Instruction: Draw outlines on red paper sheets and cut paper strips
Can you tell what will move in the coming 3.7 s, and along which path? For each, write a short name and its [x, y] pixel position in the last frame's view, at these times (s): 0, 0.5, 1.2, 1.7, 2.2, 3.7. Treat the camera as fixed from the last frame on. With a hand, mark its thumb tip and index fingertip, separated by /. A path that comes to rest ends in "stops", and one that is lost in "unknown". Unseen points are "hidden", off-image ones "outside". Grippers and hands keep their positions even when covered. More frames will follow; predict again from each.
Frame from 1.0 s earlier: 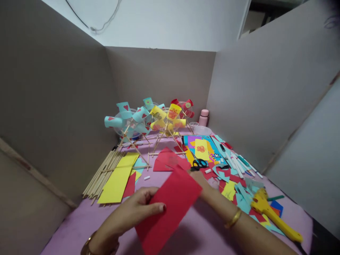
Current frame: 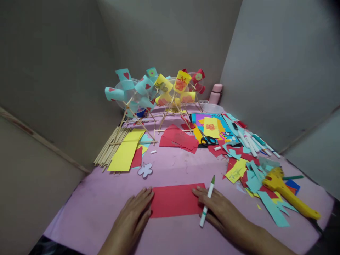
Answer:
red rectangular paper sheet: [177, 200] [180, 198] [180, 197] [173, 165] [177, 166] [164, 166]
white marker with green tip: [207, 202] [210, 205] [221, 191] [204, 186] [206, 163] [206, 163]
black-handled scissors: [206, 140] [206, 140] [206, 140] [206, 140] [206, 140] [193, 161]
left hand: [150, 210]/[155, 193] [169, 213]/[168, 197] [167, 197]/[167, 193] [165, 171]/[164, 175] [179, 162]/[180, 164] [163, 164]/[163, 164]
right hand: [205, 212]/[193, 197] [205, 208]/[198, 201] [214, 196]/[209, 195] [200, 169]/[194, 168] [185, 167]/[186, 179] [187, 157]/[188, 158]

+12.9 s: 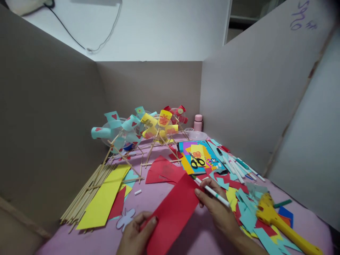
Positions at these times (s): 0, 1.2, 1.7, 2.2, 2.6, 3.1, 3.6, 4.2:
red rectangular paper sheet: [171, 215] [177, 241] [171, 248] [171, 243] stops
white marker with green tip: [211, 191] [215, 229] [194, 244] [196, 236] [209, 235] outside outside [194, 253]
pale butterfly paper template: [125, 219] [125, 219] [127, 221] [140, 222] [176, 243] stops
left hand: [157, 214]/[154, 218] [149, 249]/outside [132, 238]/[129, 220] [139, 226]/[142, 226] outside/[176, 241] outside/[178, 247] outside [172, 208]/[172, 216]
right hand: [196, 189]/[202, 191] [201, 227]/[204, 233] outside [192, 254]/[188, 248] [200, 234]/[194, 232] outside outside outside

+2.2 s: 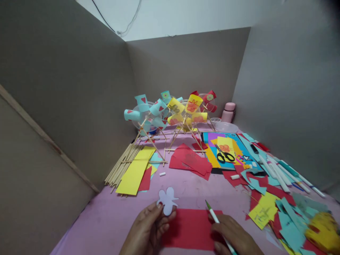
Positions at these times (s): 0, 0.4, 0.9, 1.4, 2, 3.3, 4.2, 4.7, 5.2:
white marker with green tip: [220, 226] [238, 231] [219, 245] [219, 245] [217, 240] [220, 248] [228, 245] [218, 248] [220, 253]
pale butterfly paper template: [168, 200] [199, 226] [198, 224] [199, 225] [198, 226] [202, 226] [201, 222] [200, 224] [199, 225]
left hand: [167, 203]/[168, 203] [181, 239]/[198, 223] outside/[200, 229] outside/[202, 237] [195, 193]/[195, 201] [197, 231]/[202, 221] [200, 251]/[201, 230] [197, 251]/[199, 230] [165, 242]/[168, 222]
right hand: [215, 240]/[211, 234] [226, 227]/[220, 223] outside/[203, 240] outside/[206, 242] outside/[205, 242] outside/[202, 240] outside/[208, 234] outside/[201, 244] outside/[201, 245]

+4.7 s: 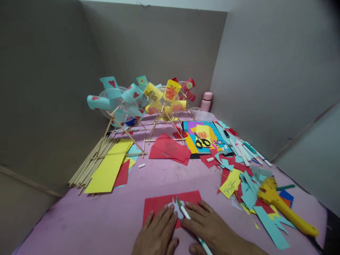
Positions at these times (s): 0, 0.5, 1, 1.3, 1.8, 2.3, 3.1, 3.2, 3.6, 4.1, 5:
white marker with green tip: [193, 225] [195, 229] [198, 227] [208, 213] [196, 226] [195, 228] [196, 219] [193, 216] [192, 214] [191, 216] [192, 223]
left hand: [175, 234]/[177, 214] [143, 234]/[147, 214] [177, 236]/[177, 215] [177, 236]/[177, 216] [177, 234]/[177, 215] [177, 232]/[179, 215] [162, 222]/[178, 203] [163, 221]/[178, 202] [165, 221]/[179, 203] [172, 216]/[179, 204] [181, 230]/[181, 213]
right hand: [187, 253]/[179, 226] [190, 252]/[179, 226] [190, 243]/[181, 222] [201, 214]/[191, 208] [189, 235]/[180, 224] [187, 246]/[178, 225] [188, 238]/[180, 216] [186, 235]/[178, 214] [185, 227]/[175, 207] [187, 225]/[178, 218] [188, 228]/[175, 221]

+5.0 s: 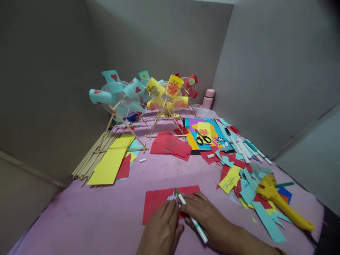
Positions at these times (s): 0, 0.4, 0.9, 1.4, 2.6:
white marker with green tip: [191, 216] [191, 210] [187, 209] [187, 209] [196, 213]
left hand: [181, 221]/[181, 206] [184, 224]/[181, 207] [181, 223]/[181, 207] [173, 224]/[176, 206] [175, 218]/[178, 209]
right hand: [187, 220]/[175, 213] [189, 212]/[178, 207] [191, 222]/[172, 205] [187, 222]/[176, 214] [183, 210]/[183, 212]

